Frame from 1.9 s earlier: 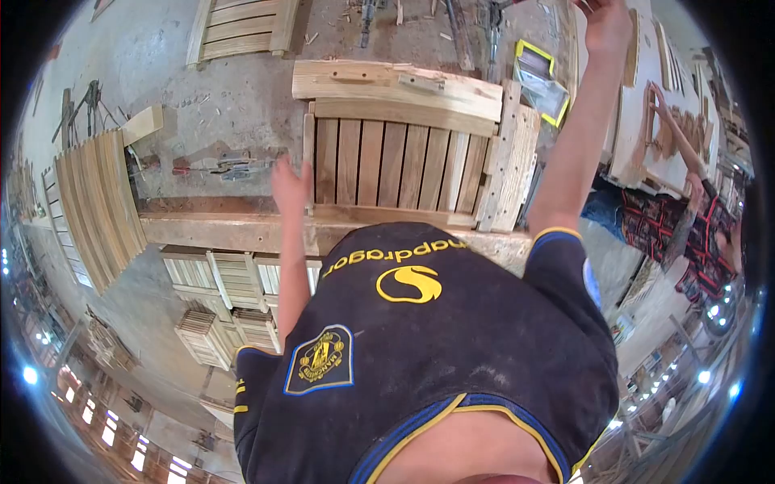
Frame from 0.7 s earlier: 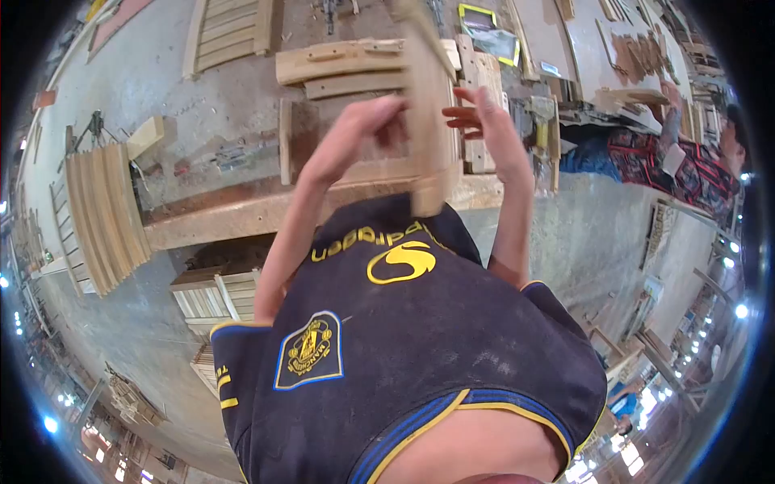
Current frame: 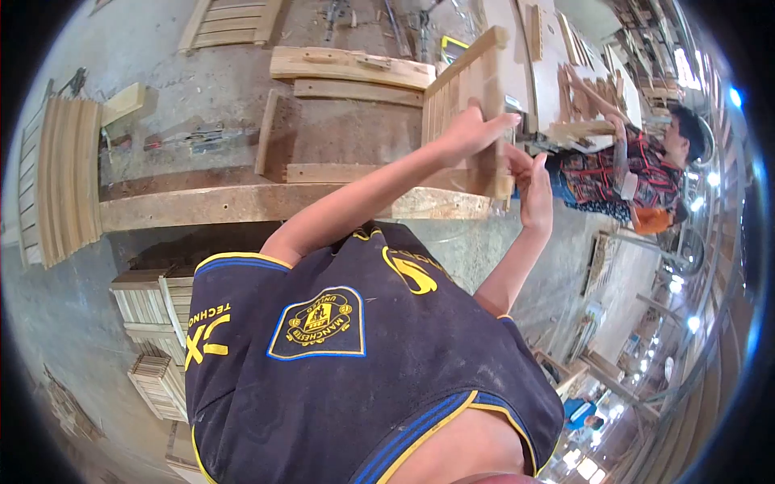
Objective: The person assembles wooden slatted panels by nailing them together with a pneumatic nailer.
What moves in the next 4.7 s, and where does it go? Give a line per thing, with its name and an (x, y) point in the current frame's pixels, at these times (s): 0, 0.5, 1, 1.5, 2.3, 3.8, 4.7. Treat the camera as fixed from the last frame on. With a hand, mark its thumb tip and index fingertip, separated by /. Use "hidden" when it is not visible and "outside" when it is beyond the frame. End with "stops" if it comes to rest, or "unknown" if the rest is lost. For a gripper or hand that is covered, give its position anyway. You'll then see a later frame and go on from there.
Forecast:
slatted wooden panel: (466, 115) (263, 95) (31, 206) (26, 204) (27, 197) (23, 182) (23, 182)
slatted wooden panel: (230, 22) (230, 22) (230, 22) (230, 22) (230, 22) (193, 23) (352, 128)
left hand: (511, 115)/(487, 114) (178, 142)/(189, 125) (31, 268)/(45, 275) (39, 249)/(38, 259) (41, 267)/(45, 268) (153, 71)/(173, 79) (310, 105)/(306, 106)
right hand: (543, 153)/(505, 146) (381, 82)/(379, 96) unknown

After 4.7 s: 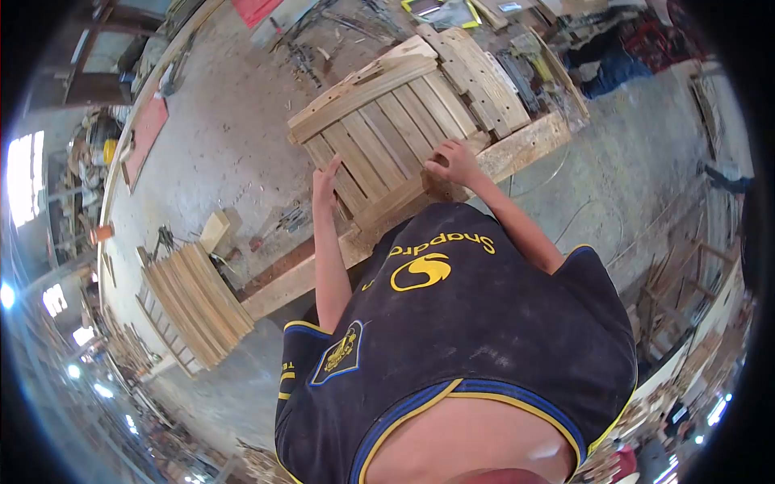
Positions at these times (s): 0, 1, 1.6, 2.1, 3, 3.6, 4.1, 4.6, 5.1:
slatted wooden panel: (387, 143) (396, 134) (396, 137) (400, 138) (398, 144) (399, 142) stops
metal toggle clamp with red handle: (285, 224) (285, 224) (285, 224) (285, 224) (285, 224) (285, 224) (293, 219) (283, 218) (292, 206)
left hand: (337, 155)/(340, 154) (359, 182)/(349, 187) (357, 179)/(349, 187) (360, 170)/(349, 179) (365, 172)/(351, 182) (348, 193)/(338, 191) (275, 221)/(273, 227) (229, 250)/(236, 234) (306, 179)/(304, 183)
right hand: (429, 164)/(437, 158) (348, 61)/(357, 44) (382, 28)/(376, 37) outside (345, 74)/(351, 52) (352, 74)/(358, 57) (353, 74)/(358, 57) (350, 73)/(356, 56) (353, 54)/(360, 39)

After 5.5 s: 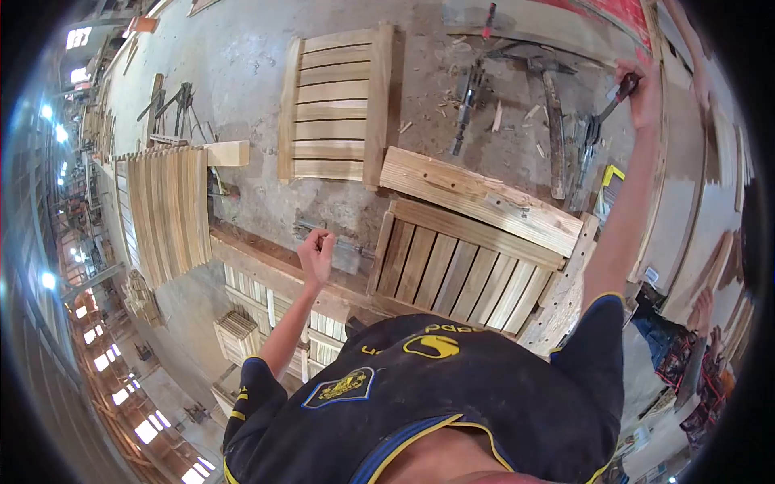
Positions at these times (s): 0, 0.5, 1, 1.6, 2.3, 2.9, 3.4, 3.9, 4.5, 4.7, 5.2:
yellow and gray pneumatic nailer: (601, 322) (601, 322) hidden hidden hidden hidden hidden (601, 316) (562, 322) (554, 315) (549, 314)
metal toggle clamp with red handle: (327, 242) (330, 235) (302, 243) (301, 240) (306, 242) (306, 238) (318, 234) (330, 249) stops
metal toggle clamp with red handle: (472, 87) (472, 87) (472, 87) (487, 80) (455, 101) (441, 104) (445, 123) hidden hidden hidden hidden
metal toggle clamp with dark handle: (593, 131) (587, 145) hidden hidden (588, 152) (588, 152) (588, 152) hidden hidden hidden hidden
left hand: (330, 236)/(330, 237) (337, 239)/(335, 240) (324, 237)/(325, 241) (323, 235)/(322, 243) (326, 233)/(327, 237) (326, 233)/(326, 240) (327, 234)/(328, 239) (329, 229)/(326, 228) (324, 225)/(323, 224) stops
right hand: (650, 68)/(626, 64) (597, 158)/(595, 170) (510, 27)/(518, 43) outside/(501, 2) (440, 61)/(455, 71) (451, 67)/(459, 76) (481, 126)/(483, 122) (602, 323)/(610, 319) (565, 314)/(563, 318) (558, 306)/(556, 311) (550, 304)/(549, 309)

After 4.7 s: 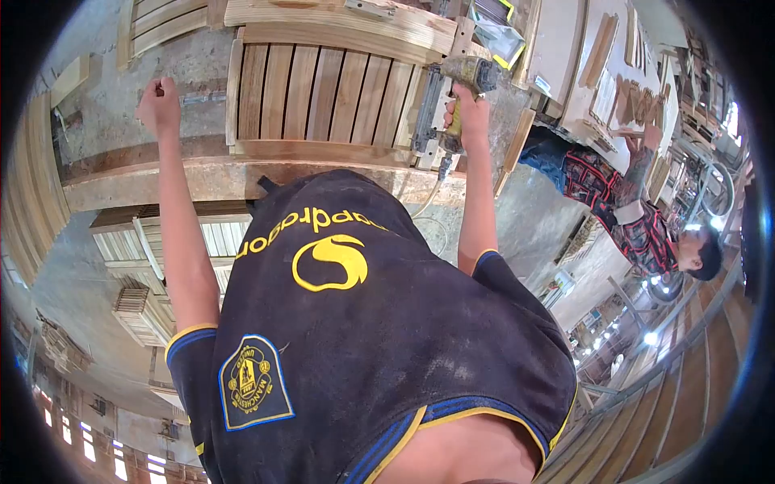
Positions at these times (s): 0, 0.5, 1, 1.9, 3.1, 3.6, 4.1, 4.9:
yellow and gray pneumatic nailer: (454, 99) (448, 96) (406, 77) (288, 46) hidden hidden hidden (387, 181)
metal toggle clamp with red handle: (176, 97) (178, 100) (175, 104) (161, 119) hidden hidden hidden hidden
right hand: (456, 87)/(454, 95) (446, 83)/(446, 92) (398, 69)/(400, 76) (275, 47)/(283, 52) unknown

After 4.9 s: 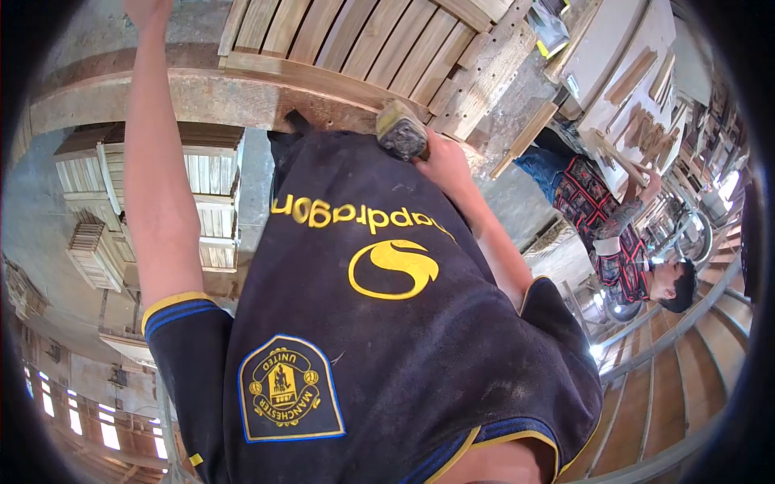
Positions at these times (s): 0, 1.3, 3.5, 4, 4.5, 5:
yellow and gray pneumatic nailer: (403, 131) (523, 117) stops
metal toggle clamp with red handle: hidden outside hidden (127, 11) stops
right hand: (410, 160)/(420, 129) (533, 49)/(531, 55) unknown

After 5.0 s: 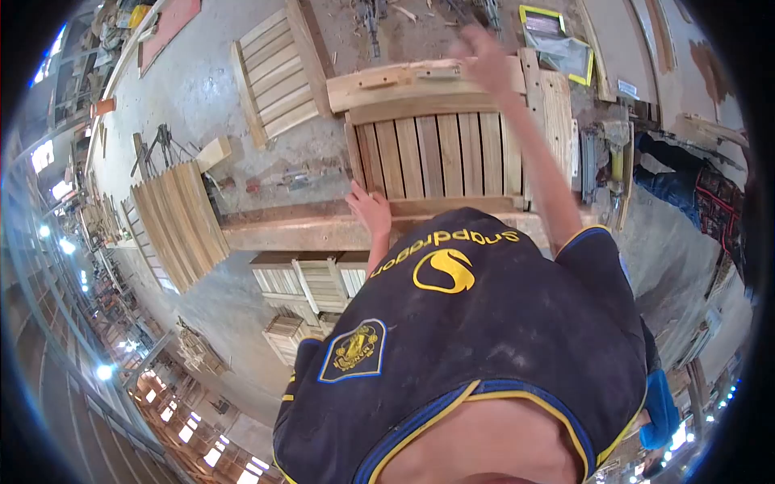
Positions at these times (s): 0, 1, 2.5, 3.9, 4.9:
slatted wooden panel: (436, 155) (436, 161) (150, 258) (140, 246) (140, 246)
slatted wooden panel: (281, 73) (281, 73) (281, 73) (293, 64) (257, 145)
left hand: (371, 190)/(354, 181) (382, 186)/(386, 184) (177, 282)/(170, 289) (231, 208)/(234, 201) (228, 205)/(224, 186)
right hand: (456, 41)/(467, 32) (516, 185)/(518, 180) (125, 191)/(129, 182) (316, 101)/(336, 90) (309, 214)/(315, 184)

